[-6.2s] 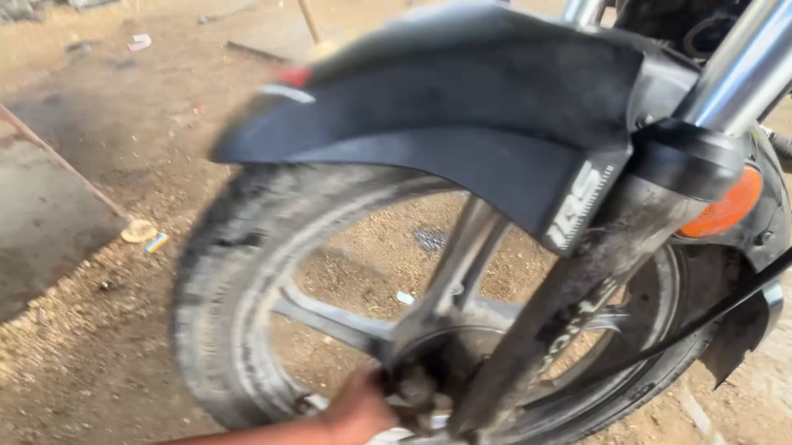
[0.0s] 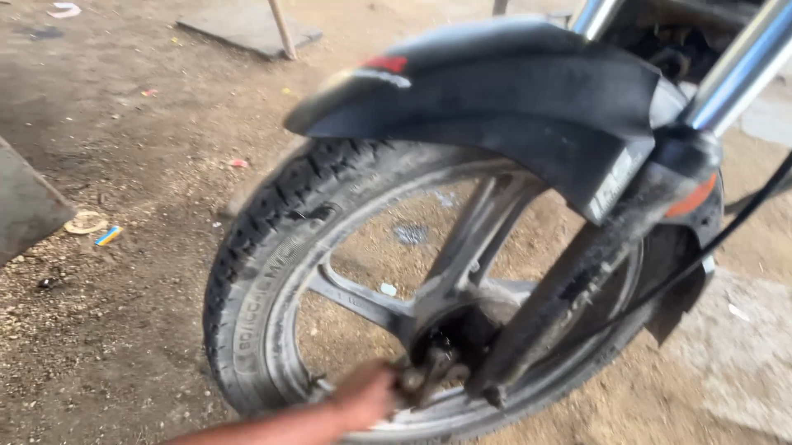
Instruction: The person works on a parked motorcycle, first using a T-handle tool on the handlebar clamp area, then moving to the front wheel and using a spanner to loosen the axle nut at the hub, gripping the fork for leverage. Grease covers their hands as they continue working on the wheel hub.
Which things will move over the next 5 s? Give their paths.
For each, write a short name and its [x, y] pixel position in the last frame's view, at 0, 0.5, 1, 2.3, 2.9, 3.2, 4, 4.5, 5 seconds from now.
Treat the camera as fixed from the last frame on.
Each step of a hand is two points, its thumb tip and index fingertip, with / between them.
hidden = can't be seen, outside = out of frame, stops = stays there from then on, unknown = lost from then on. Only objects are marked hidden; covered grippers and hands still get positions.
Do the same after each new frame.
left hand: [405, 391]/[396, 388] [409, 400]/[409, 397] [419, 408]/[406, 403] [410, 417]/[397, 413] [405, 416]/[387, 414] [414, 416]/[407, 411] [408, 414]/[394, 419] [424, 402]/[414, 407] [419, 404]/[407, 410]

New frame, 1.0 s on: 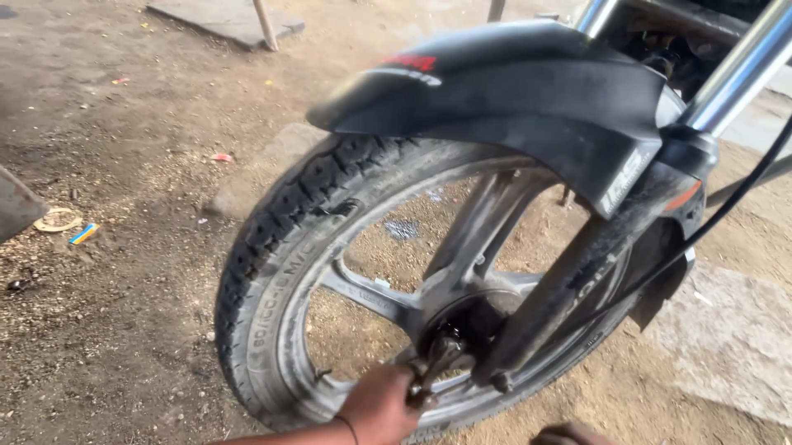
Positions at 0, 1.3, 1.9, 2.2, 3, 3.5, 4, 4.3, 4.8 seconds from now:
left hand: [431, 400]/[418, 396] [421, 409]/[407, 406] [417, 408]/[400, 406] [425, 409]/[417, 404] [421, 405]/[407, 410] [436, 395]/[426, 400] [432, 396]/[419, 402] [410, 395]/[386, 399] [422, 400]/[416, 394]
right hand: outside/[543, 442] [532, 278]/[541, 290] [537, 279]/[547, 290] [537, 282]/[548, 294] [535, 279]/[549, 294] [538, 270]/[550, 292] [537, 279]/[549, 296] stops

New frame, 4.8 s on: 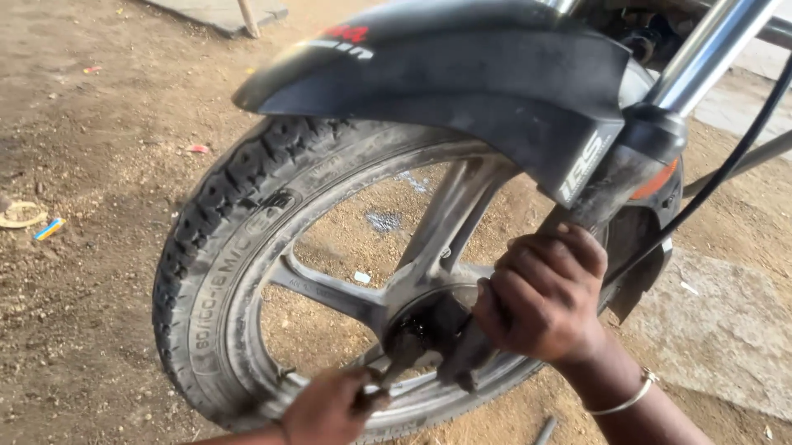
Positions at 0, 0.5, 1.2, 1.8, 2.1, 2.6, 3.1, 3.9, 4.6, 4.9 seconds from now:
left hand: [388, 397]/[383, 390] [387, 400]/[389, 388] [404, 404]/[405, 398] [402, 403]/[400, 396] [398, 401]/[396, 393] [394, 407]/[396, 397] [404, 406]/[403, 401] [380, 407]/[378, 395] [402, 394]/[398, 389] [394, 406]/[390, 397]
right hand: [489, 275]/[503, 287] [489, 280]/[501, 291] [489, 283]/[500, 297] [489, 283]/[501, 295] [493, 283]/[503, 298] [491, 283]/[502, 296] [487, 291]/[500, 301] [481, 284]/[497, 294] stops

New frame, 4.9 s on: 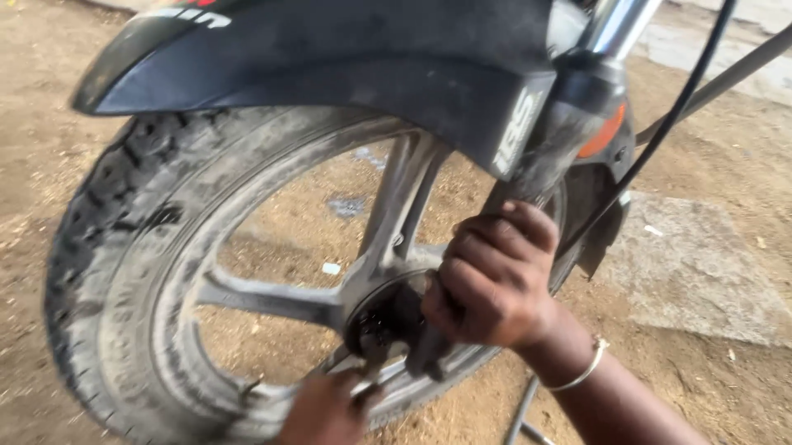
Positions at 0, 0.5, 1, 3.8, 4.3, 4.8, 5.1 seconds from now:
left hand: [379, 394]/[375, 384] [379, 391]/[372, 384] [371, 392]/[358, 385] unknown
right hand: [438, 269]/[457, 275] [439, 269]/[456, 278] [437, 267]/[453, 273] [441, 259]/[456, 268] [431, 259]/[448, 267] [425, 262]/[441, 267] [423, 267]/[439, 269]

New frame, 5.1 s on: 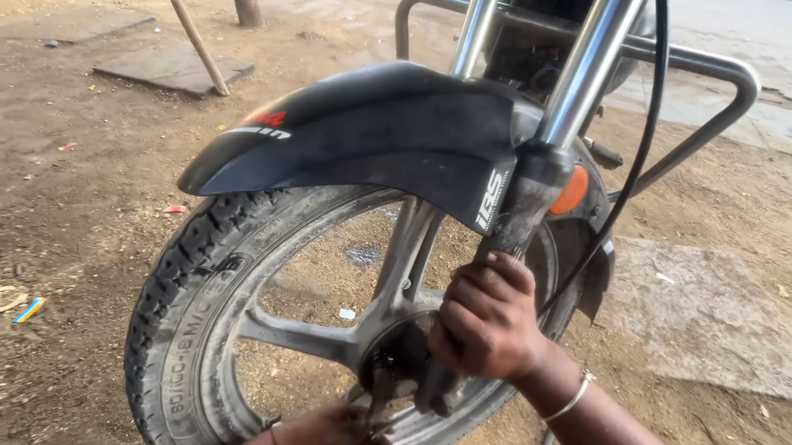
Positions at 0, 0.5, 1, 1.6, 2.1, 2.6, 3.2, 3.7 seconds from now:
greasy metal spanner: [380, 398] [398, 392] [398, 395] [387, 390] [388, 386] [391, 375] [407, 377] [402, 374]
left hand: [382, 432]/[393, 414] [396, 421]/[401, 425] [390, 421]/[394, 421] [386, 415]/[387, 420] [387, 410]/[381, 420] [384, 414]/[379, 413] [393, 417]/[391, 419] [394, 412]/[393, 405]
right hand: [440, 316]/[455, 317] [444, 310]/[456, 314] [441, 308]/[455, 315] [438, 303]/[455, 312] [440, 297]/[454, 310] [436, 300]/[456, 315] outside outside

